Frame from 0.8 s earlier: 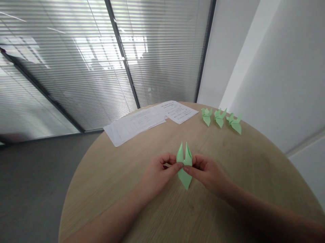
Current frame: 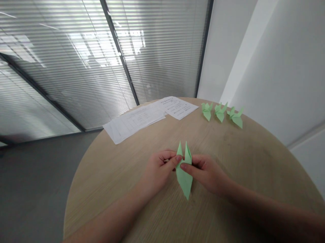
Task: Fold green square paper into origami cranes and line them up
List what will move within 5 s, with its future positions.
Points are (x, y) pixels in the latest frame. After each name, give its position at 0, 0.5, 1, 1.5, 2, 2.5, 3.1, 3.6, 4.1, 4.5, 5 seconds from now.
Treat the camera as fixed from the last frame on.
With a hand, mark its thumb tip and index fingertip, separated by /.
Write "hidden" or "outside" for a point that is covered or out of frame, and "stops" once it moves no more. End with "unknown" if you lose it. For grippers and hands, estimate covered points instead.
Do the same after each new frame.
green origami crane: (184, 172) (187, 177) (184, 187) (189, 185) (192, 188) (191, 183) (190, 181) (189, 182) (188, 182) (190, 179) (188, 184)
left hand: (183, 158)/(184, 166) (185, 159)/(185, 166) (177, 150)/(178, 156) (177, 157)/(180, 153) (177, 167)/(177, 164) (175, 161)/(179, 163) (179, 162)/(179, 161) (179, 161)/(178, 162) (180, 160)/(178, 158) (176, 152)/(179, 152) (180, 159)/(174, 163)
right hand: (179, 167)/(178, 173) (179, 171)/(180, 177) (177, 183)/(188, 189) (182, 181)/(190, 189) (184, 185)/(191, 191) (183, 178)/(190, 185) (182, 177)/(192, 183) (183, 178)/(194, 185) (182, 179)/(193, 186) (182, 173)/(191, 181) (179, 179)/(187, 185)

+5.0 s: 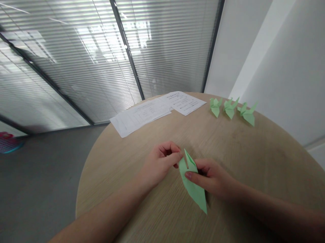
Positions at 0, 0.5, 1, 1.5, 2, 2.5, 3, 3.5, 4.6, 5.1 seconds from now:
green origami crane: (193, 180) (192, 180) (191, 181) (195, 176) (197, 176) (195, 173) (196, 172) (195, 172) (193, 169) (192, 159)
left hand: (186, 154)/(180, 159) (195, 163)/(190, 168) (189, 155)/(190, 158) (183, 155)/(185, 149) (181, 161)/(183, 164) (182, 158)/(187, 159) (187, 160)/(187, 163) (186, 158)/(184, 164) (182, 147)/(182, 148) (187, 153)/(184, 156)
right hand: (184, 175)/(192, 181) (183, 172)/(194, 182) (183, 173)/(194, 184) (187, 171)/(197, 178) (190, 173)/(191, 176) (187, 166)/(195, 175) (188, 162)/(196, 173) (189, 162)/(199, 173) (186, 164)/(197, 174) (192, 151)/(188, 158)

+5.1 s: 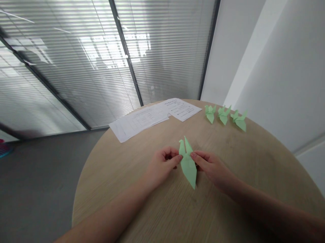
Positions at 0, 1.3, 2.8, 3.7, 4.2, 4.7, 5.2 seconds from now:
left hand: (184, 157)/(181, 159) (181, 158)/(181, 158) (185, 161)/(182, 166) (186, 164)/(181, 167) (185, 169)/(181, 176) stops
right hand: (188, 154)/(184, 162) (193, 158)/(194, 161) (188, 163)/(187, 165) (188, 167)/(196, 170) (191, 166)/(198, 173) (194, 165)/(200, 173) (196, 164)/(201, 172)

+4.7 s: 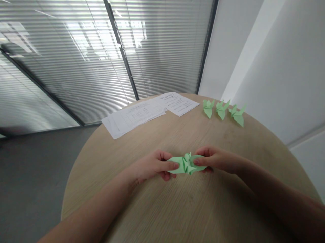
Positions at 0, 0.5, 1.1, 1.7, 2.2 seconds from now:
green origami crane: (186, 164) (188, 163) (189, 179) (180, 161) (184, 154)
left hand: (182, 167)/(178, 173) (181, 166)/(177, 172) (182, 170)/(186, 162) (176, 153)/(177, 153) (176, 150)/(174, 145)
right hand: (191, 163)/(197, 170) (193, 161)/(198, 169) (195, 175)/(203, 183) (186, 157)/(188, 153) (191, 146)/(199, 152)

